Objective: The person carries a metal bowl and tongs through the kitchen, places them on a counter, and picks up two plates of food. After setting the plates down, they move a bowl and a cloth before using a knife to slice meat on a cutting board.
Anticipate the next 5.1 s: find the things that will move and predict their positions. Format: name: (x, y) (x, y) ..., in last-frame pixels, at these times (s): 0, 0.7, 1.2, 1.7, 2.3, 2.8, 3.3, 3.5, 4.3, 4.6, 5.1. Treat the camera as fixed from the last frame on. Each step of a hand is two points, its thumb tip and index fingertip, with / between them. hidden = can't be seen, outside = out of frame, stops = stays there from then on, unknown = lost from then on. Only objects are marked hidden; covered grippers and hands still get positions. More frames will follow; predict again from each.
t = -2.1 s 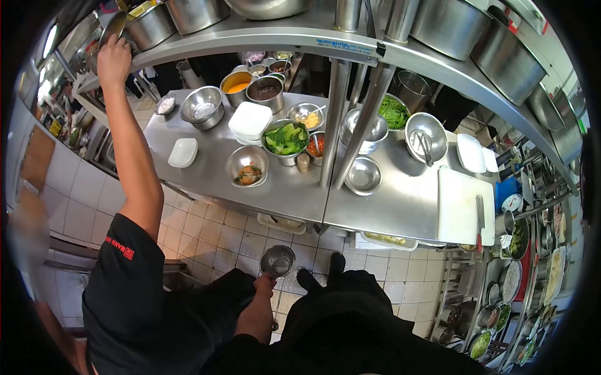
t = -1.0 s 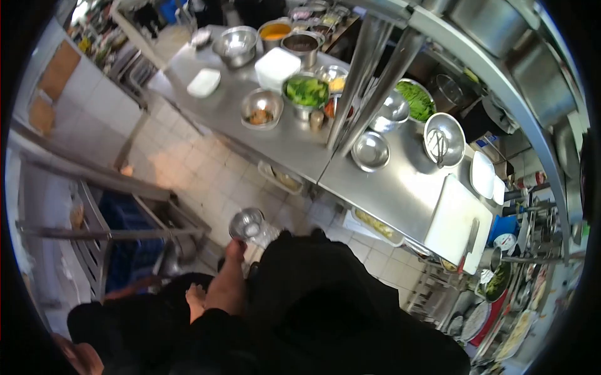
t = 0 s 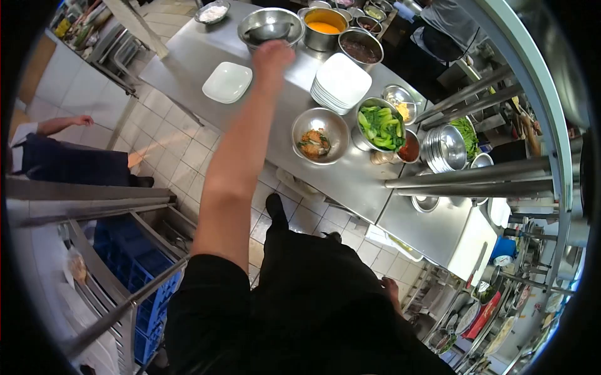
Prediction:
small steel bowl: (268, 33) (270, 28) (270, 28) (274, 29) (280, 26) (369, 219) (473, 277) (481, 266) (472, 221) (462, 153) (453, 151)
piece of fried meat: hidden hidden (270, 26) (272, 35) (284, 28) (370, 221) (469, 276) (476, 262) (476, 256) stops
white square plate: (343, 79) (343, 79) (343, 79) (343, 79) (343, 79) (343, 79) (340, 73) (337, 73) (348, 169) (405, 250) (446, 226)
left hand: (286, 43)/(285, 42) (328, 248)/(322, 245) (293, 247)/(290, 240) (257, 32)/(250, 31) (259, 30)/(258, 30) (356, 147)/(352, 147) (330, 71)/(318, 63) (323, 65)/(316, 60) (332, 186)/(328, 186) (401, 251)/(397, 252) (443, 232)/(440, 231)
right hand: (384, 278)/(383, 275) (354, 282)/(355, 279) (341, 283)/(342, 283) (325, 278)/(325, 278) (361, 231)/(357, 227) (381, 247)/(378, 246) (467, 285)/(466, 284) (479, 274)/(479, 276) (484, 247)/(484, 243) (497, 206)/(491, 203) (478, 279)/(475, 278)

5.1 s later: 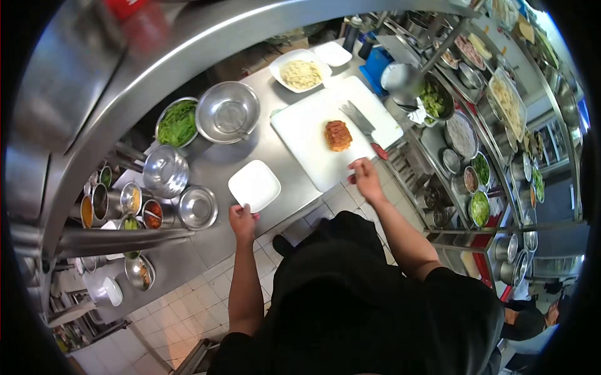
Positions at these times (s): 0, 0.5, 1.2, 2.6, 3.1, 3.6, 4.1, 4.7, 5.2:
piece of fried meat: (338, 136) (338, 136) (339, 135) (333, 142) (348, 137) stops
red-handled cleaver: (362, 125) (363, 121) (362, 129) (398, 148) (391, 128) (401, 149) (356, 137) (354, 146) (350, 149)
left hand: (246, 203)/(245, 205) (355, 150)/(328, 141) (363, 141)/(333, 127) (345, 152)/(325, 132) (357, 146)/(345, 128) (357, 146)/(345, 125) (352, 149)/(340, 133) stops
right hand: (355, 161)/(352, 165) (380, 139)/(382, 131) (385, 133)/(386, 136) (409, 160)/(408, 169) (403, 149)/(408, 146) (415, 167)/(416, 165) (380, 150)/(380, 147) (380, 159)/(376, 154) (374, 163)/(373, 160)

